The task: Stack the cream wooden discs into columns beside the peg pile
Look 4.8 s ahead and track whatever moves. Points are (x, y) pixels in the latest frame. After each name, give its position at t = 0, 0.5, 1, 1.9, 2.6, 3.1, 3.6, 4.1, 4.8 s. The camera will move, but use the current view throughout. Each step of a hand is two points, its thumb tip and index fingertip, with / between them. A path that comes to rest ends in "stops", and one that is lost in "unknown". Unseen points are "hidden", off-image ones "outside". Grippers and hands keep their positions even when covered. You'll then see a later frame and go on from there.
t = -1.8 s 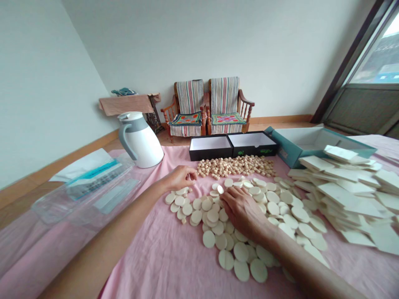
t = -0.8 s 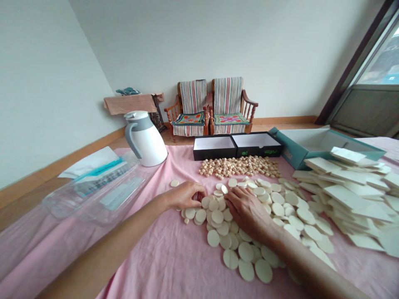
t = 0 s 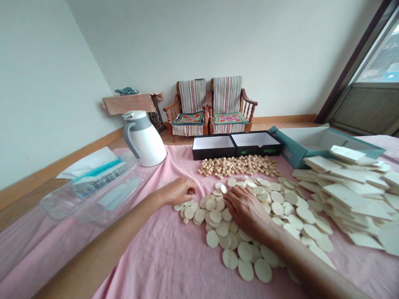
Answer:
left hand: (190, 196)/(194, 199) (191, 192)/(193, 193) (183, 220)/(184, 223) (179, 210)/(184, 185) (182, 213)/(180, 203) (197, 201)/(199, 184) (189, 234)/(201, 196) (193, 230)/(196, 207) (191, 228)/(191, 213)
right hand: (228, 201)/(225, 202) (228, 201)/(225, 202) (228, 201)/(225, 204) (228, 201)/(225, 203) (228, 202)/(226, 204) (227, 201)/(225, 203) (228, 201)/(226, 205) (232, 198)/(228, 201) (244, 190)/(242, 190)

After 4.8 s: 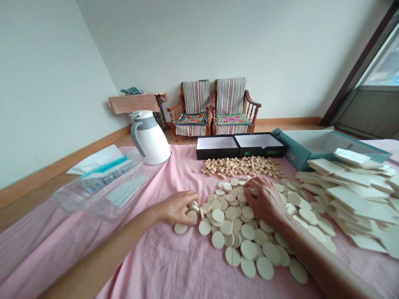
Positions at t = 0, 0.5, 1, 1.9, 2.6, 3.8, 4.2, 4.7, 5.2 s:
cream wooden disc: (180, 227) (180, 227) (180, 227) (180, 227) (181, 230) (192, 226) (196, 204) hidden hidden
left hand: (195, 225)/(195, 211) (193, 215)/(194, 210) (239, 193)/(238, 178) (175, 225)/(181, 209) (177, 239)/(186, 214) (195, 236)/(194, 223) (199, 205)/(193, 206) (222, 175)/(223, 174) (202, 166)/(204, 166)

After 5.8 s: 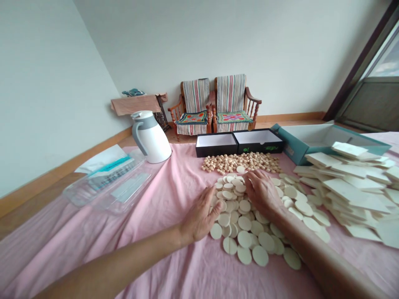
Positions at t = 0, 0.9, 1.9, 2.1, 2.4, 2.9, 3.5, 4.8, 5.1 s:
left hand: (221, 203)/(217, 185) (171, 202)/(165, 187) (160, 218)/(151, 200) (158, 219)/(148, 202) (166, 200)/(157, 198) (179, 188)/(171, 177) (175, 191)/(170, 179) (170, 190)/(172, 181) (172, 188)/(176, 181)
right hand: (245, 179)/(244, 184) (199, 233)/(198, 219) (219, 219)/(214, 209) (219, 219)/(214, 210) (219, 220)/(215, 211) (219, 218)/(213, 209) (223, 218)/(216, 208) (211, 176)/(208, 175) (250, 190)/(243, 185)

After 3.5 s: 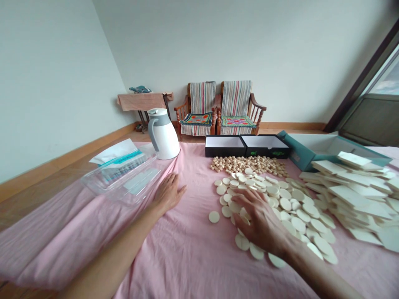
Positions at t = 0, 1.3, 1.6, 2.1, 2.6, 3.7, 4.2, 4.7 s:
cream wooden disc: hidden (218, 182) (218, 182) (218, 182) (218, 181) (192, 175) (193, 176) hidden
cream wooden disc: (214, 216) (214, 216) (214, 216) (214, 216) (214, 216) (214, 216) (215, 218) (189, 173)
left hand: (186, 186)/(181, 175) (181, 185)/(182, 177) (185, 184)/(188, 177) (190, 178)/(195, 176) (222, 183)/(226, 179) (195, 181)/(195, 173) (216, 226)/(224, 218) (190, 177)/(192, 172)
right hand: (237, 213)/(230, 203) (224, 174)/(220, 173) (262, 189)/(255, 184) (270, 196)/(263, 187) (269, 198)/(260, 190) stops

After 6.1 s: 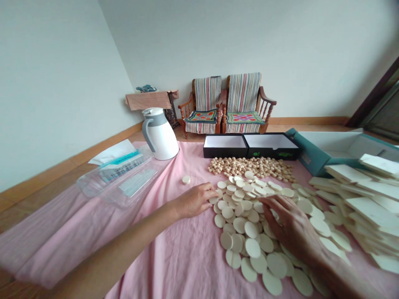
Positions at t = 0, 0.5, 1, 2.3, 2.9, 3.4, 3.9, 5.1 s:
cream wooden disc: (213, 199) (187, 174) (186, 178) hidden hidden hidden hidden hidden
cream wooden disc: hidden (218, 194) (218, 194) (195, 176) (190, 177) (186, 177) hidden (185, 178)
cream wooden disc: hidden (222, 184) (222, 184) (222, 184) (222, 184) (222, 185) (200, 196) (195, 198)
left hand: (213, 206)/(223, 200) (188, 178)/(191, 172) (187, 182)/(191, 175) (196, 182)/(200, 177) (191, 178)/(193, 169) (224, 188)/(228, 187) (198, 185)/(200, 180) (189, 184)/(189, 177)
right hand: (266, 210)/(258, 201) (265, 211)/(257, 200) (265, 210)/(258, 202) (264, 210)/(257, 203) (264, 211)/(257, 202) (264, 211)/(257, 202) (264, 210)/(261, 212) (263, 210)/(260, 210)

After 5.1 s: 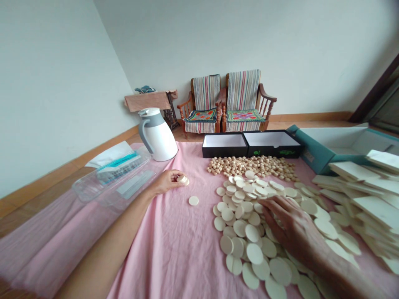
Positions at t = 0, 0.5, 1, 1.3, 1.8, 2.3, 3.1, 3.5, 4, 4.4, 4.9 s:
right hand: (265, 212)/(261, 212) (264, 212)/(258, 208) (263, 212)/(261, 211) (264, 212)/(260, 209) (264, 213)/(262, 212) (264, 213)/(263, 214) (265, 213)/(263, 213) (265, 214)/(261, 211) (264, 214)/(262, 213) (264, 214)/(259, 209) (264, 213)/(257, 205)

